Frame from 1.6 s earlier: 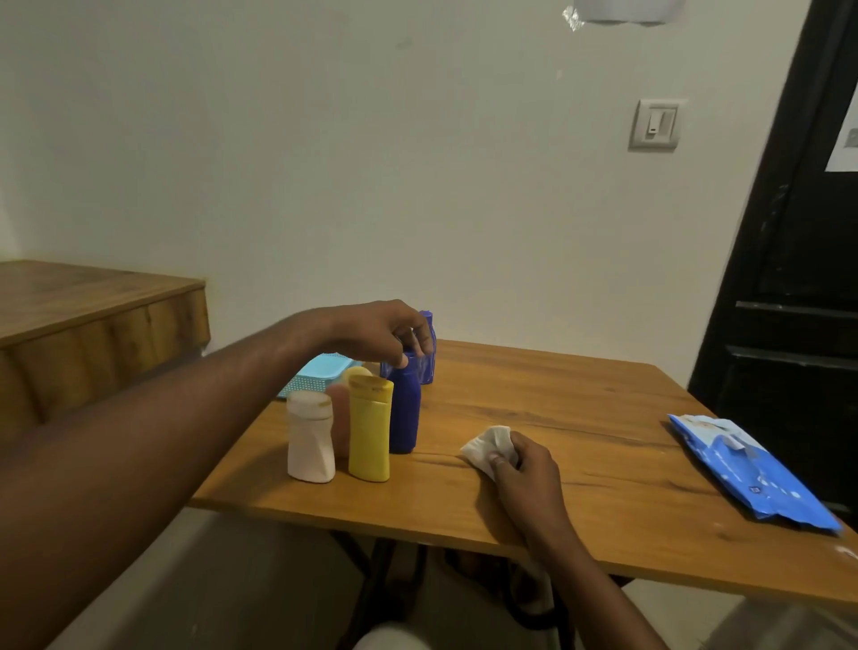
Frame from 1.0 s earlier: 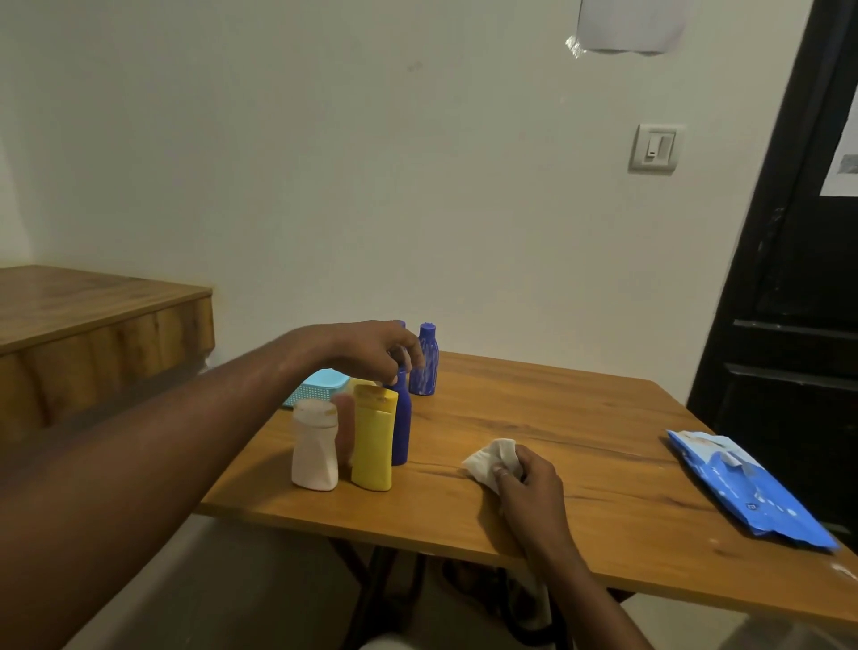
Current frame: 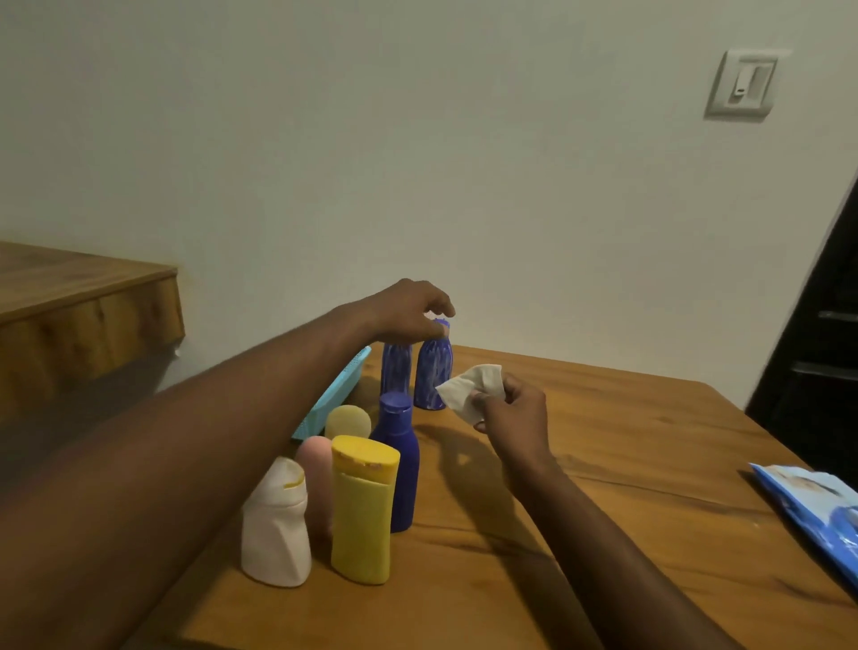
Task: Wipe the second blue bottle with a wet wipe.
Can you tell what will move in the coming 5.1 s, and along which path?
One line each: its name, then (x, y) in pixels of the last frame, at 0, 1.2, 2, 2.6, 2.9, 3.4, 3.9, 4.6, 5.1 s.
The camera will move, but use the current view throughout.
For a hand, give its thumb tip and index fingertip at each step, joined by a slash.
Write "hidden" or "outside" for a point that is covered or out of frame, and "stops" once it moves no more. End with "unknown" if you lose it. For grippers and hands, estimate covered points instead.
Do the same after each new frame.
white wet wipe: (471, 391) (652, 496) (638, 519) (645, 504) (606, 581) (626, 564) (662, 475) (660, 545) (635, 531)
blue plastic bottle: (433, 367) (616, 528) (634, 528) (640, 527) (642, 532) (638, 529) (640, 524) (634, 536) (629, 525)
left hand: (444, 330)/(451, 311) (645, 459)/(603, 442) (672, 467)/(631, 449) (684, 471)/(635, 449) (688, 472)/(635, 448) (684, 472)/(631, 447) (682, 465)/(637, 455) (674, 469)/(647, 450) (668, 463)/(648, 443)
right hand: (475, 392)/(476, 373) (643, 523)/(626, 479) (550, 548)/(586, 514) (557, 544)/(609, 496) (537, 617)/(621, 533) (537, 594)/(635, 511) (569, 518)/(618, 462) (652, 540)/(662, 524) (568, 558)/(620, 499)

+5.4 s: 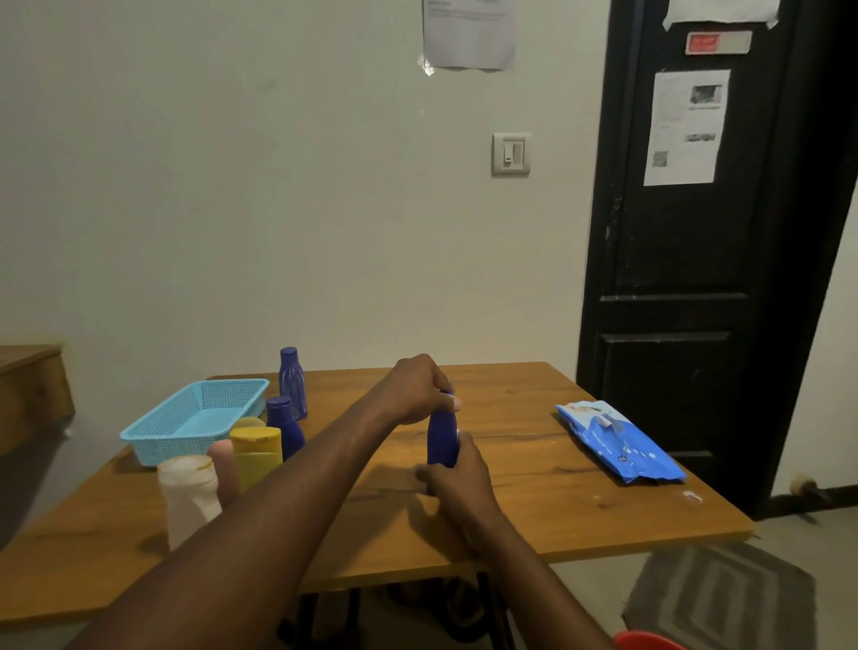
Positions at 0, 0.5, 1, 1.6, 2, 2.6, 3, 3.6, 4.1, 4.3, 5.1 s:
white wet wipe: (456, 439) (462, 421) (463, 460) (447, 423) (447, 405) (440, 482) hidden hidden hidden (455, 468) (411, 497)
blue plastic bottle: (442, 440) (442, 442) (440, 445) (433, 439) (434, 439) (432, 445) (433, 440) (431, 451) (431, 443) stops
left hand: (458, 402)/(452, 392) (455, 403)/(454, 389) (449, 406)/(462, 394) (441, 399)/(449, 388) (443, 403)/(451, 389) (441, 403)/(447, 389) (440, 403)/(447, 389) (441, 403)/(448, 392) (445, 404)/(446, 390) (450, 407)/(440, 391) (449, 398)/(428, 390)
right hand: (412, 469)/(439, 436) (418, 454)/(440, 421) (458, 474)/(454, 441) (399, 456)/(424, 421) (391, 442)/(426, 396) (389, 510)/(446, 450) (382, 457)/(423, 429) (389, 497)/(429, 453) (394, 466)/(428, 421) (425, 485)/(436, 457) (415, 492)/(414, 494)

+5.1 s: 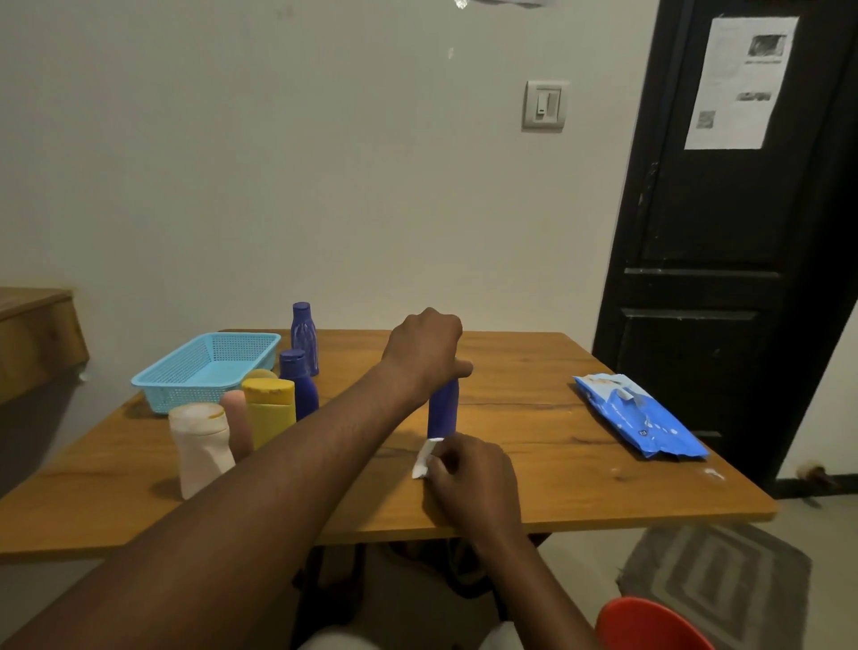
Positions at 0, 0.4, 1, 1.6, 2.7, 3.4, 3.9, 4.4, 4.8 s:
white wet wipe: (425, 458) (430, 437) (412, 442) (436, 441) (449, 428) (462, 409) (461, 434) (450, 435) (448, 384)
left hand: (469, 361)/(447, 351) (466, 367)/(448, 359) (467, 369)/(448, 358) (467, 369)/(448, 359) (469, 368)/(446, 363) (467, 369)/(446, 361) (470, 374)/(457, 357) (447, 375)/(461, 348) (443, 374)/(456, 354)
right hand: (430, 454)/(428, 455) (425, 458)/(422, 440) (419, 467)/(408, 443) (442, 464)/(434, 440) (448, 430)/(455, 419) (465, 405)/(448, 389) (469, 431)/(467, 413) (457, 437)/(451, 426) (440, 391)/(440, 390)

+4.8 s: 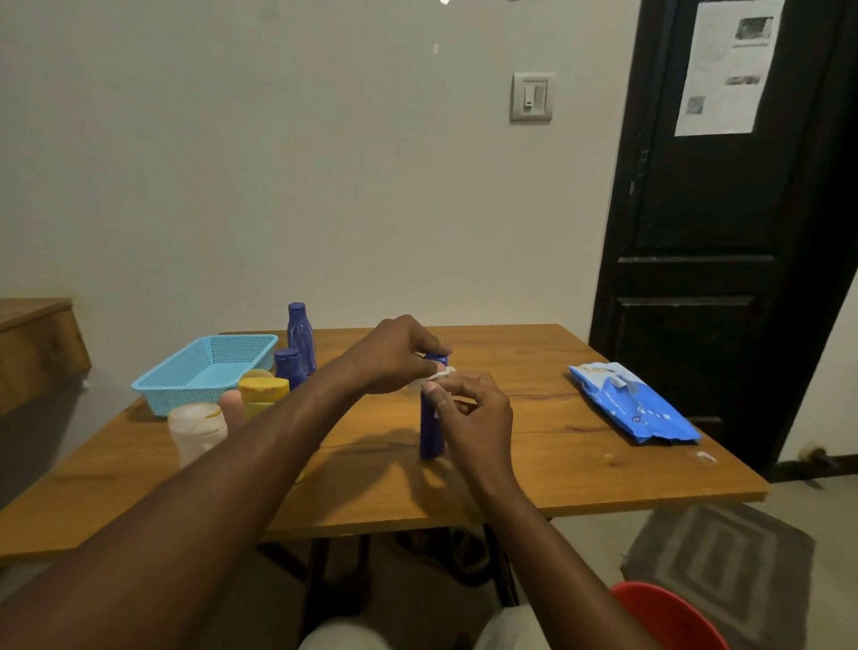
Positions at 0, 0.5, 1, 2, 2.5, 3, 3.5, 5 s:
white wet wipe: (440, 377) (448, 377) (443, 372) (450, 362) (445, 370) (434, 382) (431, 392) (424, 442)
right hand: (432, 384)/(432, 382) (452, 379)/(460, 356) (453, 379)/(449, 354) (452, 360)/(446, 351) (448, 372)/(457, 333) (444, 377)/(449, 341) (443, 385)/(444, 354) (426, 441)/(445, 392)

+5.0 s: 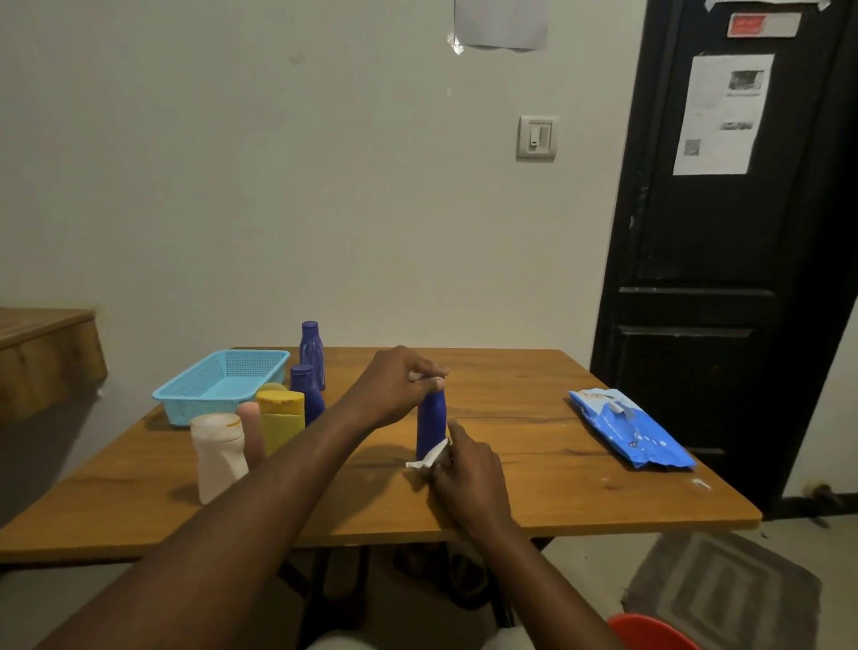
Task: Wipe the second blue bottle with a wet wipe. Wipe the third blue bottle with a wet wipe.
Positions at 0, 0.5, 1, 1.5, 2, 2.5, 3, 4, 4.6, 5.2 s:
white wet wipe: (428, 458) (447, 450) (461, 447) (455, 450) (452, 451) (452, 450) (452, 452) (435, 436) (374, 389) (427, 365)
blue plastic bottle: (432, 422) (428, 424) (425, 424) (356, 344) (296, 354) (279, 370) stops
streaked blue plastic bottle: (311, 352) (311, 352) (311, 352) (311, 352) (311, 352) (311, 352) (311, 352) (309, 351) (313, 357) (372, 338)
left hand: (440, 380)/(446, 371) (440, 378)/(444, 369) (436, 382)/(437, 368) (370, 298)/(363, 286) (310, 325)/(302, 315) (294, 344)/(284, 336) (292, 353)/(282, 346) (315, 316)/(313, 315) (316, 329)/(311, 323) (383, 297)/(369, 296)
right hand: (429, 457)/(449, 411) (428, 455)/(454, 409) (452, 459)/(470, 418) (443, 459)/(458, 421) (439, 465)/(450, 427) (438, 465)/(450, 428) (439, 466)/(450, 430) (423, 452)/(431, 427) (373, 390)/(373, 375) (421, 368)/(440, 346)

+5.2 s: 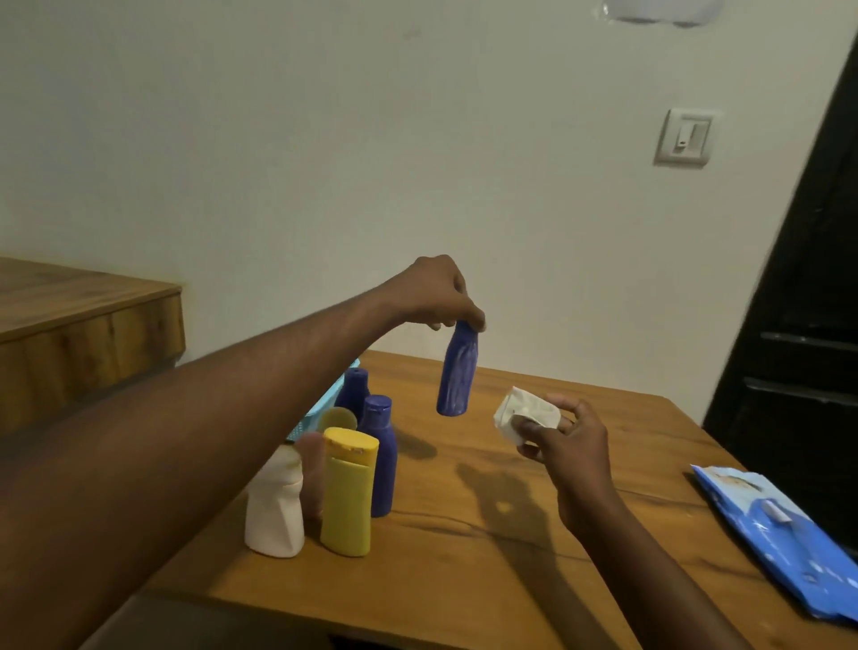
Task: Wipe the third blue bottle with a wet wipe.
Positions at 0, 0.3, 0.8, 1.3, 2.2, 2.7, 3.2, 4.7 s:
white wet wipe: (524, 415) (607, 470) (619, 497) (577, 542) (575, 526) (565, 532) (556, 536) (558, 543)
streaked blue plastic bottle: (459, 369) (539, 455) (566, 523) (559, 510) (558, 504) stops
left hand: (482, 324)/(464, 319) (576, 403)/(562, 394) (612, 467)/(598, 461) (604, 468)/(575, 479) (604, 469)/(571, 478) (599, 468)/(569, 479) (600, 469)/(571, 482) (596, 466)/(570, 472)
right hand: (518, 419)/(543, 394) (597, 471)/(590, 454) (617, 525)/(613, 485) (579, 548)/(555, 575) (516, 567)/(578, 499) (484, 575)/(555, 510) (471, 587)/(563, 510) (487, 572)/(574, 501)

